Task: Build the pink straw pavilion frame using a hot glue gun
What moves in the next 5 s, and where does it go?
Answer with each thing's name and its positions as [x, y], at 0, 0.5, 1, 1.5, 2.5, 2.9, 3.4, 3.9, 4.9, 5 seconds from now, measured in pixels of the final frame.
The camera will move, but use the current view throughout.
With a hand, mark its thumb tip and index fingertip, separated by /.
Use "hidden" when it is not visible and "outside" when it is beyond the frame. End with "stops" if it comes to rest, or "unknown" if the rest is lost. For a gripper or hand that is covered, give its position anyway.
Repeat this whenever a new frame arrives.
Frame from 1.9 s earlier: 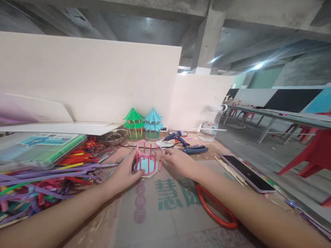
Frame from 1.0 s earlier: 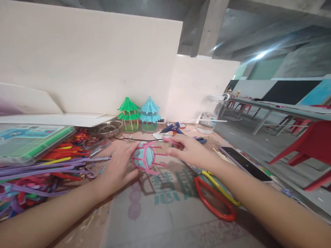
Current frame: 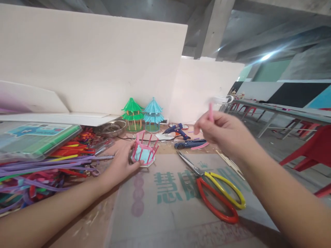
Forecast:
long pink pipe cleaner: [210, 114] [153, 196] [155, 187] [199, 236] [161, 148] [154, 116] [159, 118] [166, 127] [159, 125] [158, 129]
left hand: [141, 159]/[139, 144] [142, 158]/[139, 145] [142, 159]/[140, 145] [142, 159]/[141, 148] [151, 153]/[155, 149] [153, 116]/[143, 125] [140, 119]/[139, 131] [149, 129]/[141, 140] [139, 154]/[152, 132] [139, 155]/[151, 139]
right hand: [195, 121]/[198, 130] [158, 219]/[144, 204] [150, 205]/[153, 209] outside [169, 149]/[161, 150] [159, 121]/[157, 129] [182, 115]/[173, 121] [190, 120]/[183, 127] [169, 124]/[164, 129] [164, 130]/[163, 134]

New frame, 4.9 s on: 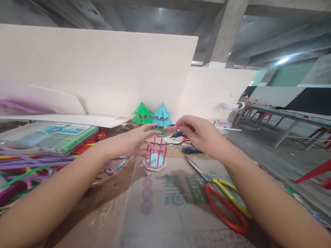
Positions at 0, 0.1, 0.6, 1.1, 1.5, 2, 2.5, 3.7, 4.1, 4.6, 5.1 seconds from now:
pink straw pavilion frame with light blue base: [156, 156] [156, 156] [156, 158] [157, 157] [158, 159] [157, 162] [157, 165] [158, 160] stops
long pink pipe cleaner: [170, 128] [168, 132] [169, 141] [166, 143] [167, 145] [163, 143] [167, 150] [169, 144] stops
left hand: [149, 155]/[162, 135] [149, 156]/[161, 141] [151, 155]/[161, 144] [153, 151]/[156, 150] [151, 145]/[154, 150] [152, 143]/[157, 148] [156, 159]/[161, 157] [153, 149]/[156, 155] [153, 147]/[153, 153] [153, 148]/[155, 153] [154, 147]/[155, 151]
right hand: [179, 128]/[175, 132] [174, 134]/[173, 137] [169, 149]/[167, 148] [167, 149]/[173, 152] [166, 152]/[172, 154] [171, 142]/[166, 146] [166, 157]/[166, 159] [167, 153]/[165, 154] [163, 152]/[161, 153] [163, 152]/[161, 153] [162, 152]/[158, 153]

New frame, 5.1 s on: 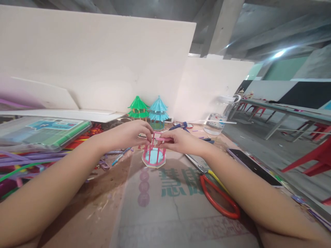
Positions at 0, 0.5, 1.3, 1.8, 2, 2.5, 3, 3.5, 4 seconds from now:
long pink pipe cleaner: [162, 139] [162, 139] [154, 136] [154, 137] [154, 137] [154, 138] [154, 145] stops

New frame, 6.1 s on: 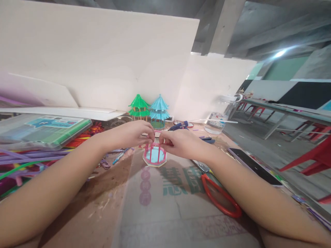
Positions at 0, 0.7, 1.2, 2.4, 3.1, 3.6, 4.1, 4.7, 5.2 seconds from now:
long pink pipe cleaner: [156, 145] [156, 144] [156, 144] [160, 133] [171, 120] [168, 117] [173, 106] [170, 95] [173, 116]
scissors with red and yellow handles: [206, 173] [206, 173] [206, 173] [206, 173] [206, 173] [206, 173] [204, 170] [188, 139] [172, 135]
left hand: [151, 139]/[151, 144] [152, 140]/[153, 144] [153, 140]/[154, 144] [154, 134]/[162, 136] [170, 127]/[174, 124] [153, 113]/[148, 118] [148, 106]/[145, 109] [145, 93]/[140, 104] [159, 116]/[153, 122]
right hand: [163, 145]/[161, 145] [162, 145]/[162, 146] [164, 145]/[161, 145] [164, 137]/[163, 137] [176, 117]/[175, 125] [180, 118]/[177, 113] [214, 181]/[199, 161] [176, 149]/[178, 138] [168, 143]/[163, 139]

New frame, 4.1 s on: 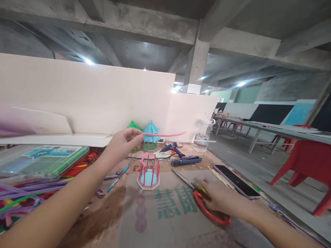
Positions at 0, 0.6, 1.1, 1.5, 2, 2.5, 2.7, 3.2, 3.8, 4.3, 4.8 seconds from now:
long pink pipe cleaner: [163, 136] [161, 129] [164, 144] [167, 143] [166, 143] hidden hidden hidden hidden hidden hidden
scissors with red and yellow handles: [197, 190] [177, 161] [164, 160] [166, 159] [167, 161] [174, 152] [181, 173] [173, 181] stops
dark blue hot glue gun: [170, 147] [170, 147] [170, 147] [170, 147] [170, 147] [170, 147] [170, 147] [170, 147] [170, 148] [174, 138] [170, 155]
left hand: [145, 137]/[142, 139] [143, 130]/[139, 136] [154, 145]/[149, 149] [156, 145]/[150, 150] [157, 144]/[151, 150] [146, 135]/[144, 139] [144, 133]/[140, 136] [144, 136]/[143, 131] [144, 136]/[143, 137] [145, 142]/[146, 137] [146, 149]/[149, 148]
right hand: [206, 201]/[192, 182] [168, 171]/[170, 160] [162, 166]/[158, 162] [164, 168]/[159, 164] [158, 167]/[158, 162] [167, 160]/[170, 161] [176, 178]/[180, 175] [177, 163]/[180, 165] [173, 154]/[175, 152] [175, 144]/[174, 146] [177, 161]/[179, 168]

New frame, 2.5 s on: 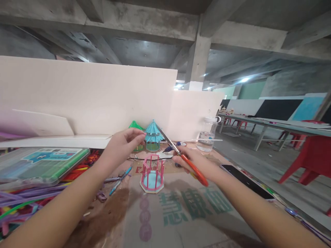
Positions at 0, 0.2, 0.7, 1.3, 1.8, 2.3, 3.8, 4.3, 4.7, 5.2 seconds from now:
scissors with red and yellow handles: [179, 153] [187, 174] [179, 184] stops
dark blue hot glue gun: [170, 148] [170, 148] [170, 148] [173, 148] [177, 138] [167, 162] [156, 172] [165, 168] stops
left hand: [148, 135]/[146, 139] [146, 133]/[142, 135] [146, 136]/[145, 131] [146, 136]/[145, 137] [147, 143]/[148, 137] [149, 149]/[152, 148] [150, 170]/[152, 174] stops
right hand: [172, 161]/[174, 162] [181, 180]/[186, 176] [181, 163]/[184, 165] [177, 154]/[179, 151] [179, 144]/[178, 145] [182, 162]/[184, 169] [174, 168]/[188, 176] [174, 168]/[181, 175] [173, 169]/[178, 173] [173, 169]/[174, 171]

